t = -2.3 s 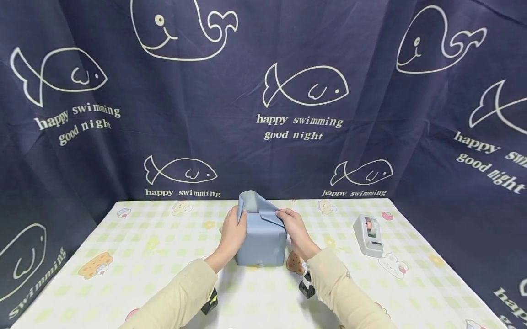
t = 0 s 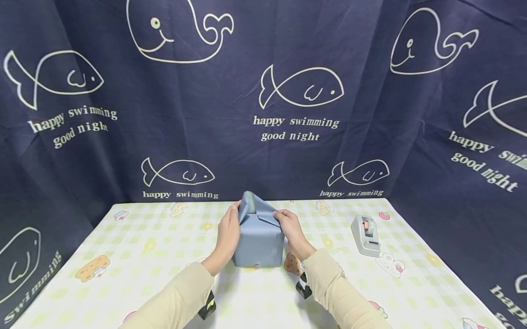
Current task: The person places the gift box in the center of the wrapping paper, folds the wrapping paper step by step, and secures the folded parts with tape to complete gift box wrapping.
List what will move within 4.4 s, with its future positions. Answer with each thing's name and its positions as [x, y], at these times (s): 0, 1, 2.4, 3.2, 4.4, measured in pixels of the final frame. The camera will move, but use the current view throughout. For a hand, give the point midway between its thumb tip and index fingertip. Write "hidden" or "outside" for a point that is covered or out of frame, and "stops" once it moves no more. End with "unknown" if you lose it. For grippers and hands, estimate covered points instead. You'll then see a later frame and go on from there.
left hand: [242, 203] [249, 209] [258, 213] [257, 212] [253, 213]

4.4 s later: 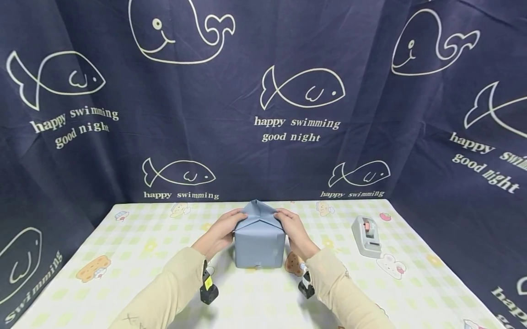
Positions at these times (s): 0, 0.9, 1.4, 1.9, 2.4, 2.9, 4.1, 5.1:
left hand: [254, 214] [253, 212] [255, 215] [258, 218] [257, 230] [257, 232] [258, 235] unknown
right hand: [277, 213] [280, 213] [279, 214] [279, 215] [281, 216] [280, 224] [341, 212] [383, 240]

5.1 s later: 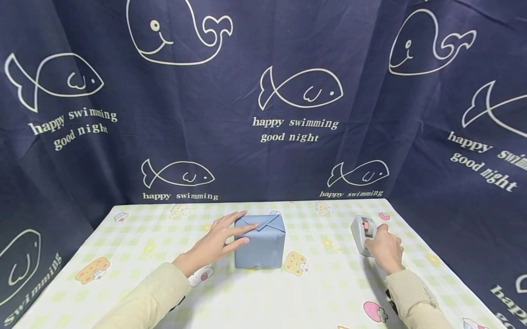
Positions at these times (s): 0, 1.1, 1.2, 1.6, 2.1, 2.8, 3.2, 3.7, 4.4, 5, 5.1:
right hand: [381, 239] [385, 239] [386, 240] [386, 240] [390, 237] [383, 239] [384, 243] [387, 248] [384, 246] [386, 243] [386, 237]

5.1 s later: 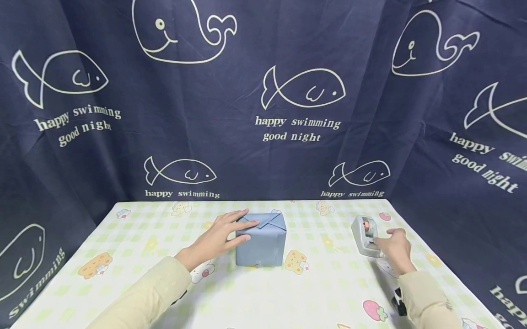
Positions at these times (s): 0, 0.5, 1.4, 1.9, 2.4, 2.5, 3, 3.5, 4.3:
piece of clear tape: [373, 239] [346, 220] [293, 222] [280, 224] [265, 227] [263, 227] stops
right hand: [387, 237] [354, 219] [298, 223] [284, 227] [271, 228] [271, 228] [270, 229] [267, 226] [267, 225]

